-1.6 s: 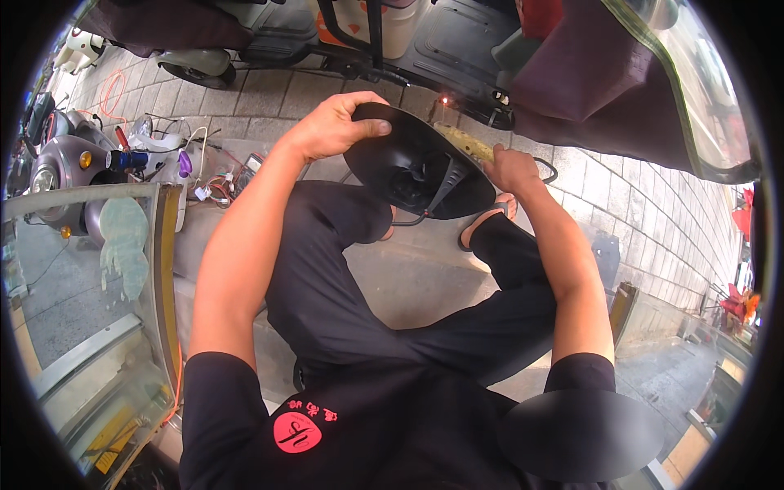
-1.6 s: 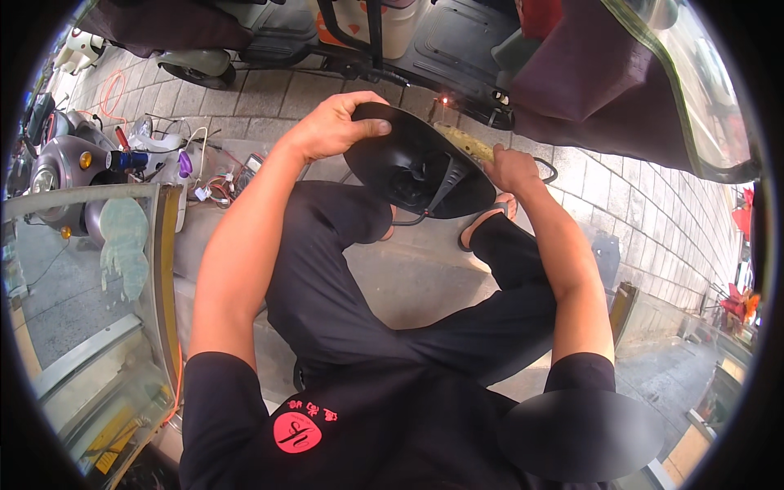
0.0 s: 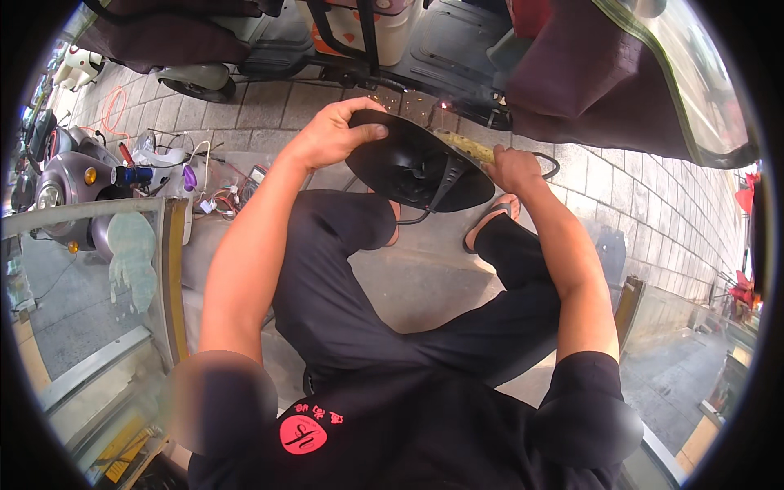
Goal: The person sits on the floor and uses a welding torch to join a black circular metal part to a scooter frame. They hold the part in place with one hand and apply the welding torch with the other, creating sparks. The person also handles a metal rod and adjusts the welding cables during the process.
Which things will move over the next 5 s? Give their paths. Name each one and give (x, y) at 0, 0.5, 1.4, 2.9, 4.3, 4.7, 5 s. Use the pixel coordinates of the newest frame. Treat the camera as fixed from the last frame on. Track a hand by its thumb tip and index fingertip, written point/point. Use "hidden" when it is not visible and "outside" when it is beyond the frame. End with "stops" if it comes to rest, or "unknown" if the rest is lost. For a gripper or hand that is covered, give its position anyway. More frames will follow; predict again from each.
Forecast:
yellow welding electrode holder with cable: (469, 147) (472, 146) (489, 143) (471, 145) (475, 148) stops
left hand: (387, 133)/(389, 121) (389, 131)/(390, 121) (397, 125)/(398, 114) (394, 130)/(395, 120) (399, 134)/(400, 123) stops

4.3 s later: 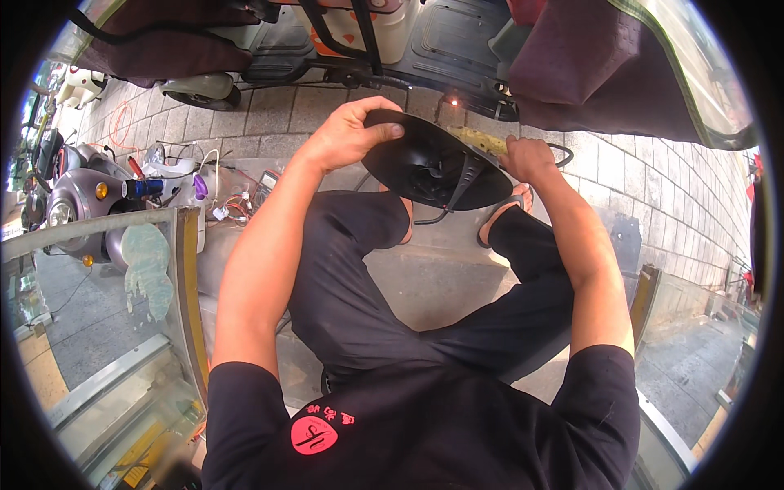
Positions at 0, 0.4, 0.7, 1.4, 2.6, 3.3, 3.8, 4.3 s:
black welding face shield: (436, 162) (438, 160) (440, 158) (432, 166) (437, 161) (437, 162) (437, 185) (439, 176)
yellow welding electrode holder with cable: (483, 141) (485, 141) (488, 140) (489, 146) (494, 142) (500, 144) (510, 148) (500, 158)
left hand: (404, 132)/(405, 121) (405, 131)/(406, 120) (408, 129)/(409, 118) (410, 137)/(410, 129) (412, 131)/(413, 125) (410, 130)/(412, 121) (415, 149)/(417, 140) (416, 144)/(416, 137)
right hand: (503, 157)/(515, 148) (503, 156)/(515, 146) (504, 155)/(516, 146) (509, 160)/(521, 147) (508, 155)/(520, 144) (508, 154)/(517, 146) (508, 171)/(517, 176) (489, 170)/(486, 181)

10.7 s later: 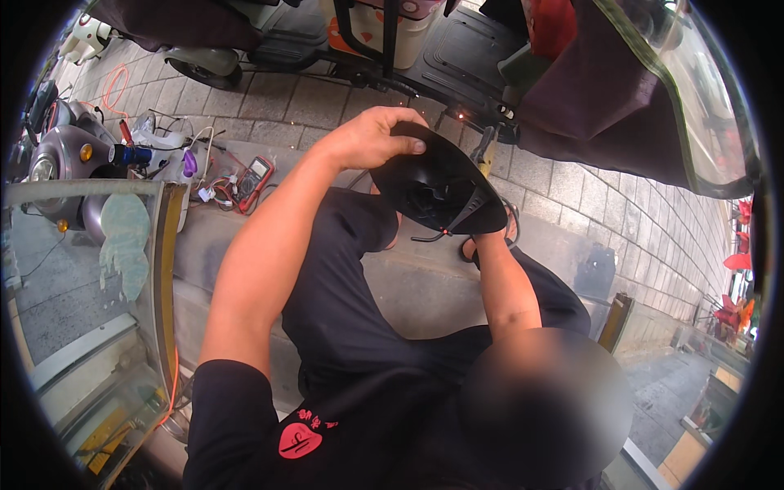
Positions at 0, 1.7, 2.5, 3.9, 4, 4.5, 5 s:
black welding face shield: (437, 180) (434, 181) (437, 181) (421, 182) (421, 182) (428, 175) (423, 187)
right hand: (471, 178)/(471, 190) (470, 176)/(465, 187) (473, 176)/(471, 184) (485, 184)/(497, 177) (485, 183)/(497, 176) (486, 182)/(498, 177) (489, 189)/(499, 176)

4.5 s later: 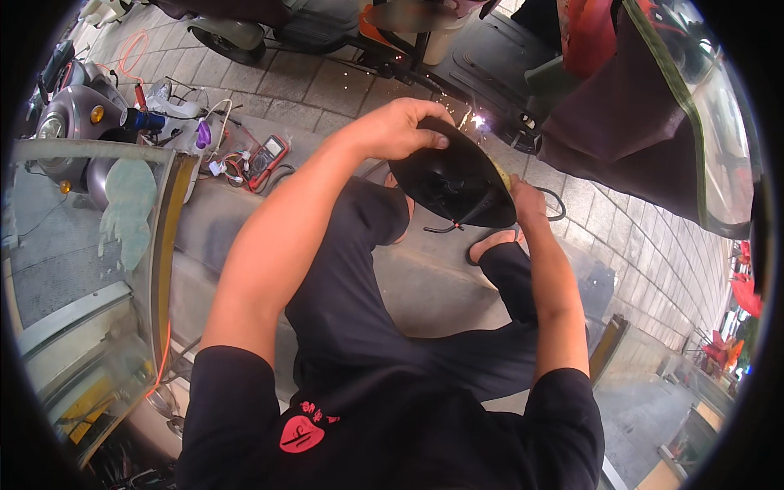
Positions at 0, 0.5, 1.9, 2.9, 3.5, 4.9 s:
black welding face shield: (452, 175) (445, 186) (454, 177) (453, 175) (464, 162) (455, 174)
yellow welding electrode holder with cable: (502, 175) (495, 175) (507, 177) (503, 174) (522, 176) (501, 167)

